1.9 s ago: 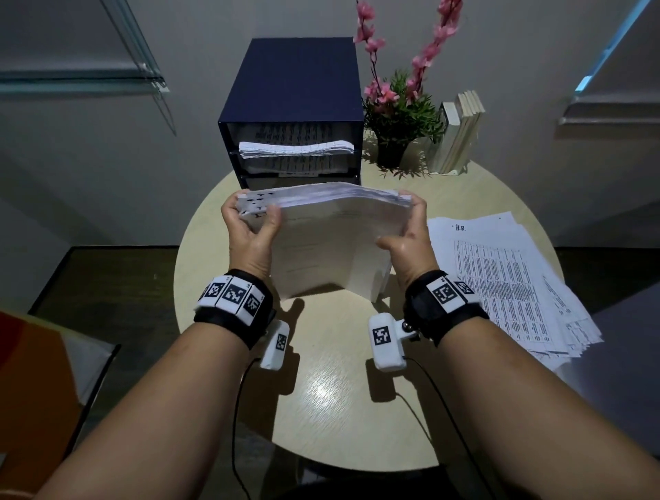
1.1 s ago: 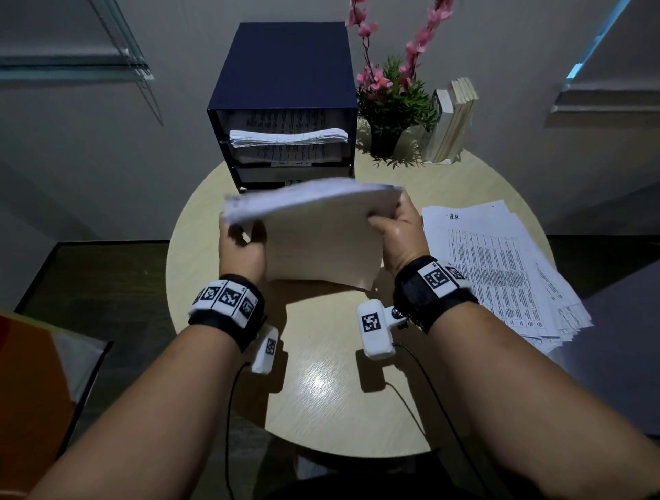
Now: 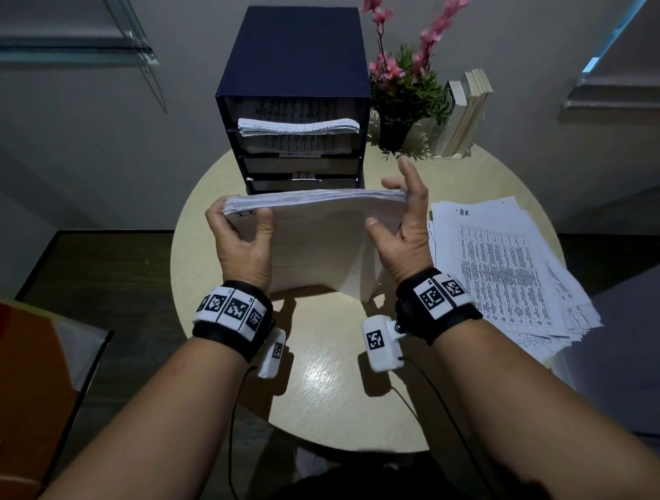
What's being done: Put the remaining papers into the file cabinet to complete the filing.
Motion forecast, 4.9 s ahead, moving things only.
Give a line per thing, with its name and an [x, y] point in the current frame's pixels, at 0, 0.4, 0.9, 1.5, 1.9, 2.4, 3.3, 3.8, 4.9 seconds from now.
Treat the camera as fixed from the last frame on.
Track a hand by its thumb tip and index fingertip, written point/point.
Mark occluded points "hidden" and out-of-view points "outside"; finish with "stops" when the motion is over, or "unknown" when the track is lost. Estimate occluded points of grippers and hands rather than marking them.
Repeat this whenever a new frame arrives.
paper stack marked I.T.: [320, 240] [322, 233] [329, 248] [309, 267] [296, 219] [303, 224] [328, 213] [297, 196] [298, 177]
left hand: [268, 205]/[237, 196] [246, 188]/[244, 192] [278, 279]/[277, 263] [267, 310]/[266, 299] [263, 276]/[257, 253] [275, 260]/[273, 231] [305, 224]/[314, 207] [254, 220]/[260, 210] [265, 188]/[253, 186]
right hand: [373, 222]/[395, 167] [365, 224]/[389, 187] [377, 222]/[384, 211] [354, 281]/[356, 271] [351, 253]/[349, 236] [355, 253]/[352, 243] [388, 237]/[379, 229] [344, 207]/[342, 209] [344, 196]/[335, 183]

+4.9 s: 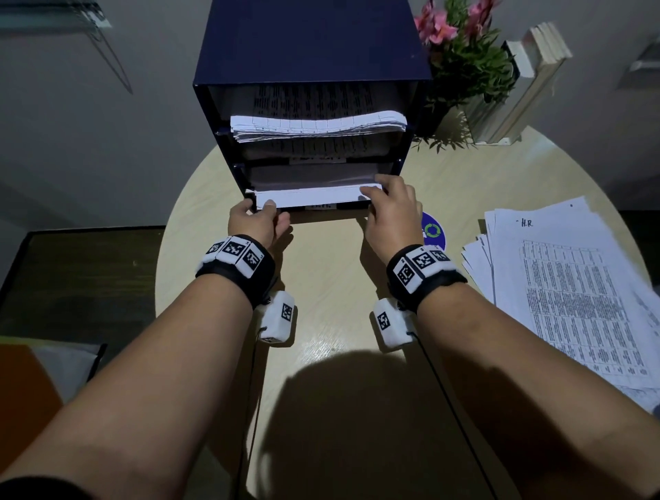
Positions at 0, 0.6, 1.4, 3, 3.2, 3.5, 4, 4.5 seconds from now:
paper stack marked H.R.: [577, 301] [577, 301] [577, 301] [463, 343] [430, 351] [395, 353] [362, 357] [382, 346]
left hand: [270, 205]/[253, 199] [266, 190]/[256, 187] [327, 220]/[325, 213] [431, 324]/[413, 323] [399, 342]/[384, 331] [345, 342]/[340, 334] [307, 357]/[305, 338] [331, 352]/[307, 328]
right hand: [377, 213]/[363, 195] [370, 217]/[360, 188] [423, 234]/[417, 213] [526, 325]/[537, 309] [486, 336]/[491, 317] [445, 339]/[447, 306] [453, 331]/[465, 320] [445, 349]/[433, 316]

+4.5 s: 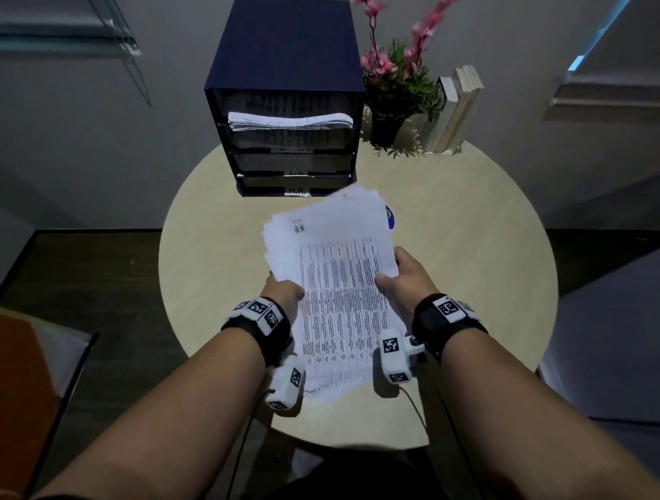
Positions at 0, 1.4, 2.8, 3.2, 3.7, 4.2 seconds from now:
paper stack marked H.R.: [338, 294] [314, 235] [313, 236] [309, 213] [301, 213] [304, 216]
left hand: [297, 295]/[280, 281] [244, 159]/[238, 164] [267, 240]/[263, 224] [269, 229]/[257, 215] [235, 154]/[219, 162] [277, 219]/[233, 193]
right hand: [379, 283]/[371, 258] [381, 203]/[383, 161] [366, 254]/[374, 219] [350, 235]/[359, 218] [344, 250]/[356, 219] [348, 239]/[364, 216]

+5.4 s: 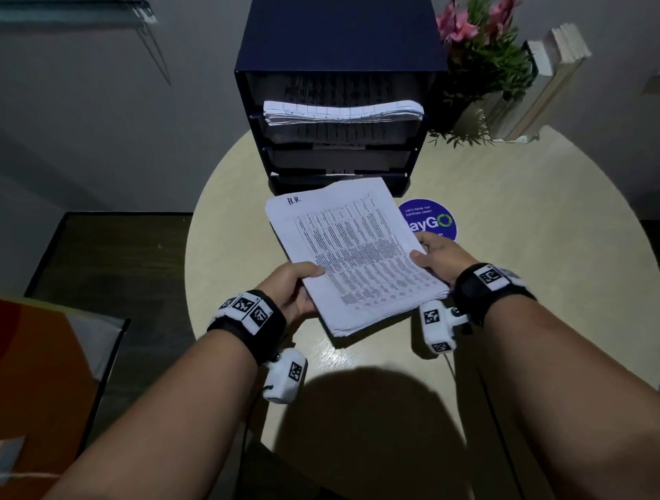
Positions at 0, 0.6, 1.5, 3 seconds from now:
paper stack marked H.R.: [353, 253] [332, 222] [339, 193] [336, 187]
left hand: [324, 279]/[333, 262] [285, 241]/[288, 224] [289, 200]/[286, 197] [306, 203]/[306, 199]
right hand: [410, 255]/[400, 245] [381, 237]/[379, 233] [384, 214]/[381, 201] [377, 220]/[379, 197]

